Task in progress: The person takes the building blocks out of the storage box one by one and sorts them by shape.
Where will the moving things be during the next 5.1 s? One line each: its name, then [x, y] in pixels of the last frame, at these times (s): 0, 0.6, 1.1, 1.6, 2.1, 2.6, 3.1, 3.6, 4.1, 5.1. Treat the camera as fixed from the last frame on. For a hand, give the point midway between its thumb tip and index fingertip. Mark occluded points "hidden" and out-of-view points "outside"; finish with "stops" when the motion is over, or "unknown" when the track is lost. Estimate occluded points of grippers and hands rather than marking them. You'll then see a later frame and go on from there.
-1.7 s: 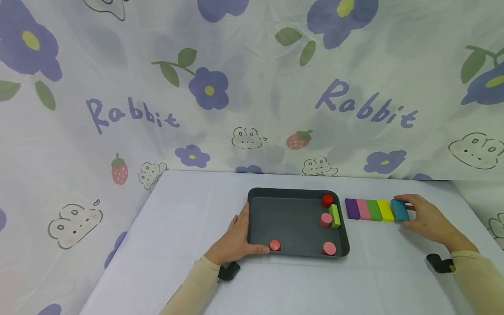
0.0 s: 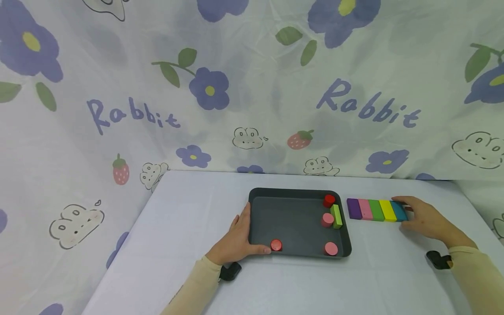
right hand: [391, 213] [385, 206] [363, 203] [333, 207] [323, 211] [323, 216] [326, 218] [328, 219] [327, 217] [333, 212]

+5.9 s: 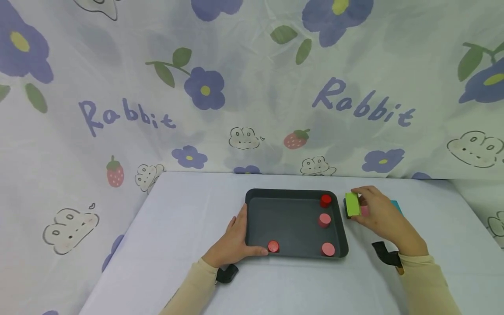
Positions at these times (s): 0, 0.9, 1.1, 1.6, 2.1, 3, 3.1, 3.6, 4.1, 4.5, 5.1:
lime green rectangular block: [352, 205] [373, 204] [376, 203] [385, 201] [398, 201] [410, 206] [410, 206] [409, 208] stops
right hand: [346, 206] [367, 208] [371, 207] [380, 206] [391, 206] [403, 209] stops

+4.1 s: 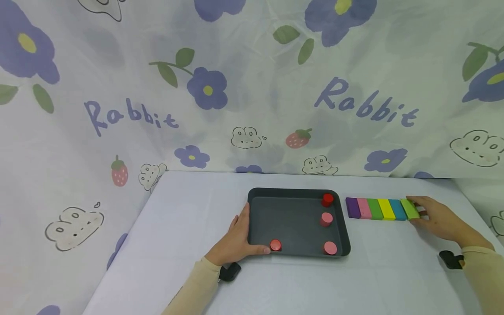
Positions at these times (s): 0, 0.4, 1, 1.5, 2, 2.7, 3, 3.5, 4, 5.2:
right hand: [404, 212] [403, 213] [404, 210] [401, 206] [385, 201] [361, 201] [348, 202] [332, 205] [324, 211] [319, 221]

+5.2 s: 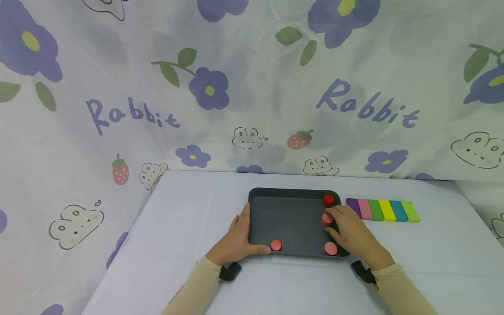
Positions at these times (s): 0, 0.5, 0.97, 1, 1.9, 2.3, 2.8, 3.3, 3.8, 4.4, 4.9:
pink cylinder block: [327, 219] [327, 219] [327, 218] [327, 218] [336, 216] [341, 218] [353, 220] [357, 223] [358, 225] stops
right hand: [319, 222] [319, 222] [319, 222] [320, 222] [328, 219] [334, 219] [345, 222] [348, 224] [349, 227] stops

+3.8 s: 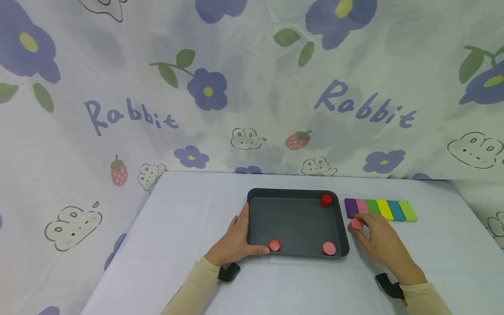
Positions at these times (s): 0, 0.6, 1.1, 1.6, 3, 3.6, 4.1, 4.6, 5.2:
right hand: [347, 227] [348, 230] [349, 231] [350, 230] [336, 210] [328, 202] [324, 195] [318, 197] [316, 202]

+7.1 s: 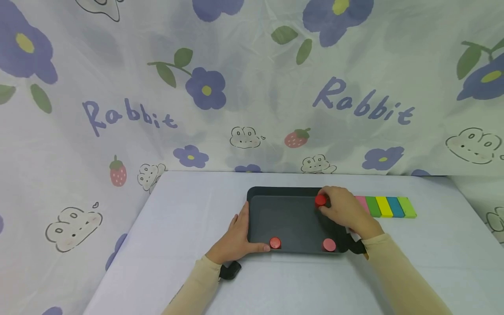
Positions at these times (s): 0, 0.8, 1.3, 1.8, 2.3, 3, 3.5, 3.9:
red cylinder block: [320, 200] [333, 202] [341, 204] [351, 208] [360, 211] [369, 215] [371, 218] [371, 220]
right hand: [313, 205] [325, 206] [333, 208] [343, 210] [352, 213] [362, 221] [364, 223] [364, 225]

